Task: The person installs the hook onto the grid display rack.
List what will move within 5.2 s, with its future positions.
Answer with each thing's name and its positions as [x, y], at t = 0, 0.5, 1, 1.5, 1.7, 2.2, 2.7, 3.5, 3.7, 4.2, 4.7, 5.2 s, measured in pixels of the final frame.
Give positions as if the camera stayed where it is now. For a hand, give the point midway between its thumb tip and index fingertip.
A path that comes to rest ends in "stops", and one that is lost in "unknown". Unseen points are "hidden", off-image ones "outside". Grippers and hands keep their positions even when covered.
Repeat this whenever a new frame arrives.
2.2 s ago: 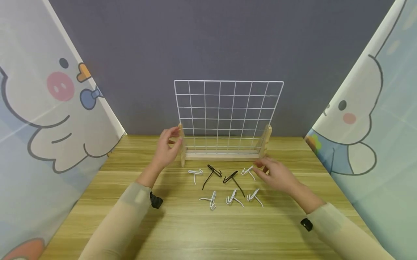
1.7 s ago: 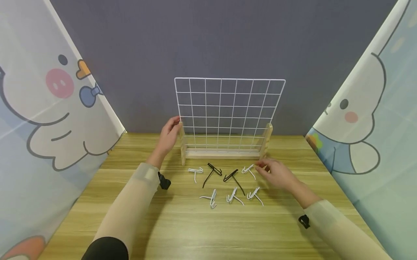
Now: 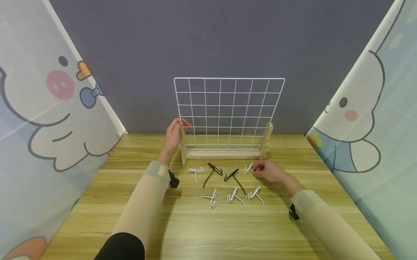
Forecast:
white metal hook: [250, 169] [250, 169] [250, 169] [251, 163] [251, 157] [251, 142] [255, 113] [258, 96] [256, 97] [257, 98] stops
right hand: [255, 176] [256, 175] [255, 175] [256, 171] [255, 165] [255, 149] [256, 119] [258, 102] [256, 102] [257, 101] stops

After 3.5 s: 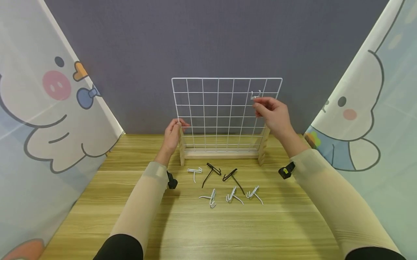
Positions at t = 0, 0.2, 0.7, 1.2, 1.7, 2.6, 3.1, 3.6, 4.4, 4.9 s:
right hand: [255, 101] [254, 101] [255, 101] [255, 101] [257, 101] [255, 135] [260, 165] [264, 194] [260, 201] [261, 200]

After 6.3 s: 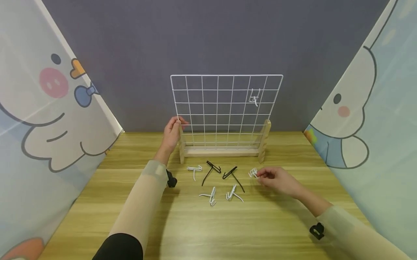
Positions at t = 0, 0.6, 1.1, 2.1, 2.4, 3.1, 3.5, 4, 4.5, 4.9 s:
white metal hook: [254, 173] [240, 143] [229, 116] [224, 91] [223, 93] [222, 95] stops
right hand: [259, 182] [244, 151] [229, 124] [221, 96] [220, 97] [220, 98] [221, 100] [225, 110] [234, 148] [239, 176]

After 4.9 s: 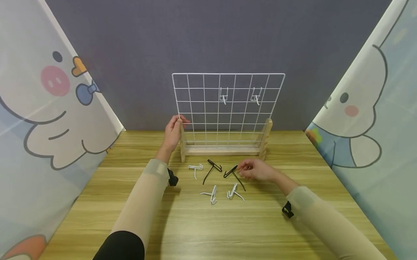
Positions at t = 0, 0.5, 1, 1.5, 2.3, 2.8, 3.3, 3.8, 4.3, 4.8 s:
long black metal hook: [233, 173] [233, 173] [234, 174] [235, 174] [236, 173] [235, 170] [238, 160] [235, 149] [228, 142] [216, 131]
right hand: [239, 175] [238, 178] [238, 179] [239, 179] [239, 179] [239, 177] [242, 167] [237, 155] [228, 147] [215, 135]

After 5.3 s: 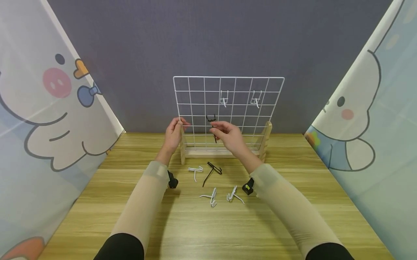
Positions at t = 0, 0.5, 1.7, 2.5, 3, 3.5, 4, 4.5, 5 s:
right hand: [209, 127] [209, 125] [210, 127] [218, 133] [230, 162] [243, 187] [241, 202] stops

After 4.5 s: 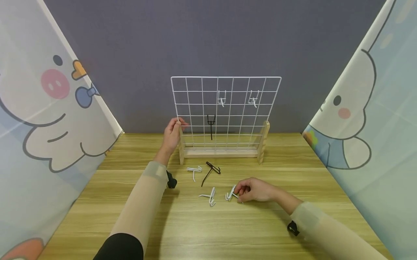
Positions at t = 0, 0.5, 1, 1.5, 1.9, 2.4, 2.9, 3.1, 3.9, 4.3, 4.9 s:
white metal hook: [232, 193] [232, 193] [232, 193] [236, 180] [238, 166] [246, 143] [248, 128] [250, 123] stops
right hand: [238, 203] [237, 201] [238, 201] [240, 188] [243, 173] [249, 149] [249, 134] [250, 129] [249, 123] [249, 123] [253, 125]

